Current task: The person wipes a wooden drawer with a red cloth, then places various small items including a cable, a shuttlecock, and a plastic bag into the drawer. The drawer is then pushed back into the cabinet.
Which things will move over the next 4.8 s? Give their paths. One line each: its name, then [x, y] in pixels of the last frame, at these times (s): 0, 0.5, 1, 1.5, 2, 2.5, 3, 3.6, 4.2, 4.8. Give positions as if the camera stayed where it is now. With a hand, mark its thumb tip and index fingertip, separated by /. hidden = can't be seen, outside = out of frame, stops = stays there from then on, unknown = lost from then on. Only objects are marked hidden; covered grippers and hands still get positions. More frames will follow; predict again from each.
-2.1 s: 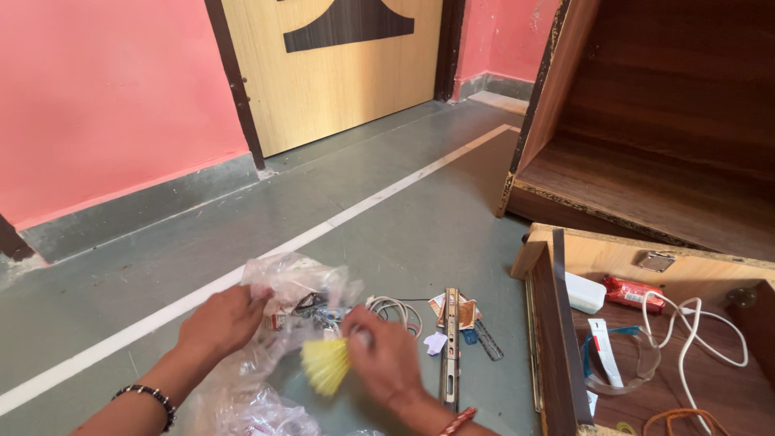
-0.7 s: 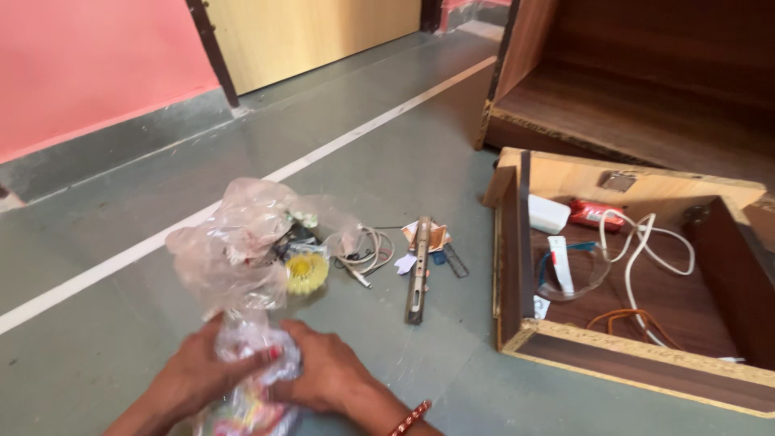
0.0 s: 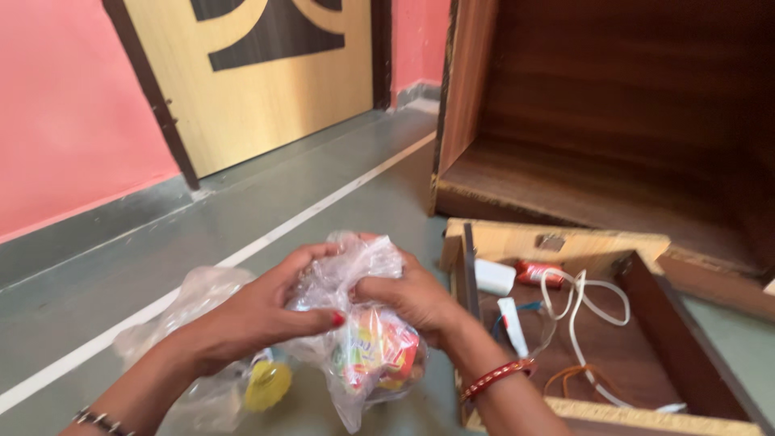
yellow shuttlecock: [266, 383] [266, 383] [266, 383] [266, 383] [266, 383] [266, 383] [233, 265] [251, 313] [522, 228] [637, 266]
large translucent plastic bag of odds and ends: [200, 333] [240, 313] [203, 326] [200, 329] [167, 368] [158, 374] [178, 292] [199, 312] [510, 204] [680, 268]
small clear bag of colorful packets: [363, 333] [325, 366] [264, 314] [205, 314] [120, 402] [120, 402] [135, 326] [186, 349] [512, 232] [610, 298]
left hand: [336, 312]/[335, 243] [231, 314]/[233, 289] [140, 359]/[137, 303] [157, 294]/[177, 259] [216, 344]/[179, 276] [164, 311]/[163, 304] [47, 225]/[65, 236] [210, 205]/[210, 197] [490, 31]/[497, 42] [663, 291]/[650, 156]
right hand: [357, 292]/[346, 251] [319, 340]/[315, 349] [281, 290]/[261, 294] [221, 306]/[262, 268] [226, 311]/[229, 299] [221, 322]/[239, 327] [219, 161]/[224, 165] [205, 214]/[198, 167] [483, 179]/[471, 118] [595, 215]/[584, 222]

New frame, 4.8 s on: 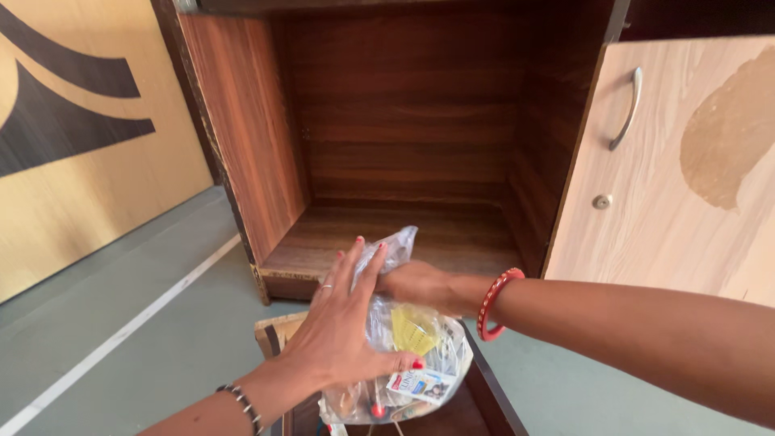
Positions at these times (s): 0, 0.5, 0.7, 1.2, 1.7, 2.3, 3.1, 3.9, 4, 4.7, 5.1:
yellow shuttlecock: [413, 328] [414, 342] [404, 343] hidden hidden hidden hidden [420, 371] stops
large translucent plastic bag of odds and ends: [397, 351] [381, 394] [411, 412] [420, 435] outside [417, 430] [413, 415] stops
small clear bag of colorful packets: [355, 394] [373, 414] [385, 428] outside outside outside stops
metal drawer slide rail: outside outside outside outside outside outside outside outside outside [239, 377] [321, 400]
thin black metal clip: outside outside outside outside outside outside outside outside outside [249, 342] [326, 360]
left hand: [414, 361]/[381, 237] [382, 331]/[369, 347] [385, 338]/[379, 350] [424, 387]/[385, 397] [414, 431]/[396, 382] [368, 380]/[367, 355] outside/[191, 421] outside outside [262, 369]/[254, 369] [327, 385]/[333, 391]
right hand: [373, 286]/[376, 289] [373, 340]/[363, 290] [388, 395]/[368, 333] [413, 379]/[411, 377] [390, 386]/[386, 367] [389, 398]/[378, 368] outside outside outside [254, 359]/[253, 339] [330, 386]/[319, 371]

